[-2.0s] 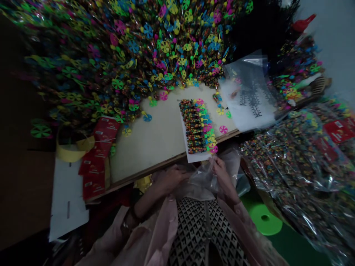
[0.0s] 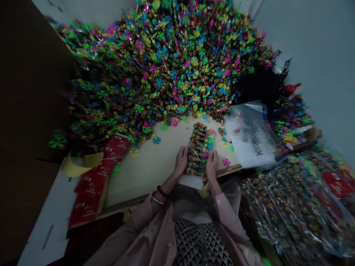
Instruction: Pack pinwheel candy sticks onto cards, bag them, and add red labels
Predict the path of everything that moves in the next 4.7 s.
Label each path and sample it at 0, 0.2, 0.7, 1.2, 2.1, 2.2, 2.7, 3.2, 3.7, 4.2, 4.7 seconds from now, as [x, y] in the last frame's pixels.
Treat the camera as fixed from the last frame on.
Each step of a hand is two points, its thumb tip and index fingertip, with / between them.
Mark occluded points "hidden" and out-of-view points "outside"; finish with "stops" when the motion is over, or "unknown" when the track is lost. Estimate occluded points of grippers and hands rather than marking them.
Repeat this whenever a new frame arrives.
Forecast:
row of pinwheel candy sticks: [200, 150] [206, 145] [203, 160] [174, 158] [186, 143] [189, 141] [194, 146] [198, 150] [197, 148] [195, 148] [189, 141]
white slotted card: [195, 164] [198, 166] [207, 120] [192, 144] [196, 152] [199, 152] [206, 149] [225, 138] [243, 127] stops
clear plastic bag: [194, 177] [200, 161] [204, 150] [185, 149] [197, 153] [199, 155] [201, 154] [198, 152] [198, 150] [196, 149] [191, 139]
right hand: [213, 151]/[211, 156] [222, 153]/[218, 157] [247, 124]/[234, 125] [223, 171]/[216, 173] [228, 128]/[225, 129] [238, 125]/[234, 126] [239, 139]/[238, 145] unknown

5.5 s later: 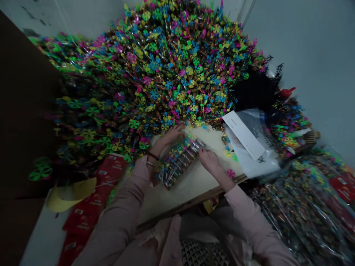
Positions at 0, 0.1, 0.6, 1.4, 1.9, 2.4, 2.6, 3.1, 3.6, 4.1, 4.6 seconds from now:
row of pinwheel candy sticks: [180, 161] [179, 161] [181, 163] [178, 186] [205, 185] [190, 170] stops
clear plastic bag: [181, 160] [180, 161] [182, 162] [179, 186] [207, 184] [191, 175] stops
red label sticker: hidden hidden hidden hidden hidden hidden [115, 185] [190, 209] [223, 238] [218, 210] [223, 221]
yellow label backing paper: [70, 197] [70, 197] [70, 197] [70, 197] [70, 197] [110, 193] [127, 191] [182, 184] [203, 222] [210, 233] [216, 236]
left hand: [180, 136]/[182, 137] [178, 136]/[180, 136] [193, 136]/[188, 139] [225, 204]/[219, 203] [133, 193]/[133, 186] unknown
right hand: [204, 154]/[200, 153] [204, 154]/[200, 153] [199, 160]/[197, 155] [202, 180]/[202, 175] [225, 186]/[227, 175] [188, 222]/[185, 220] [187, 220]/[185, 214] [193, 216]/[190, 203] [222, 238]/[215, 226] [224, 233]/[216, 221] [224, 225]/[218, 216]

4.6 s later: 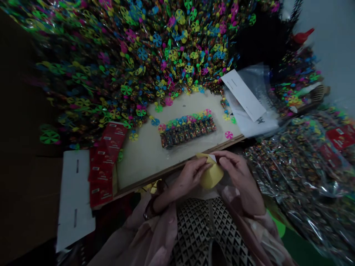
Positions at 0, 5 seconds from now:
red label sticker: [215, 159] [187, 130]
left hand: [211, 166]/[207, 174] [167, 132]/[158, 128]
right hand: [215, 161]/[210, 157] [208, 124]/[211, 126]

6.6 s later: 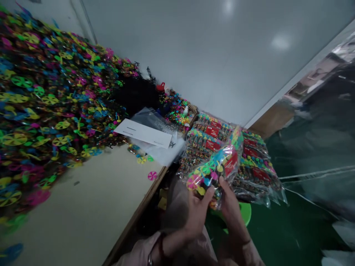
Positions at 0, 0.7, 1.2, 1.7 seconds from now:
row of pinwheel candy sticks: [215, 168] [219, 112] [219, 112] hidden
clear plastic bag: [216, 171] [219, 114] [219, 114] hidden
red label sticker: [231, 164] [218, 113] [218, 113] hidden
left hand: [212, 187]/[204, 178] [204, 160]/[205, 156] [194, 169]/[196, 171] [166, 200]/[168, 197]
right hand: [218, 179]/[211, 171] [236, 108]/[237, 107] [219, 121]/[219, 117] [196, 132]/[192, 125]

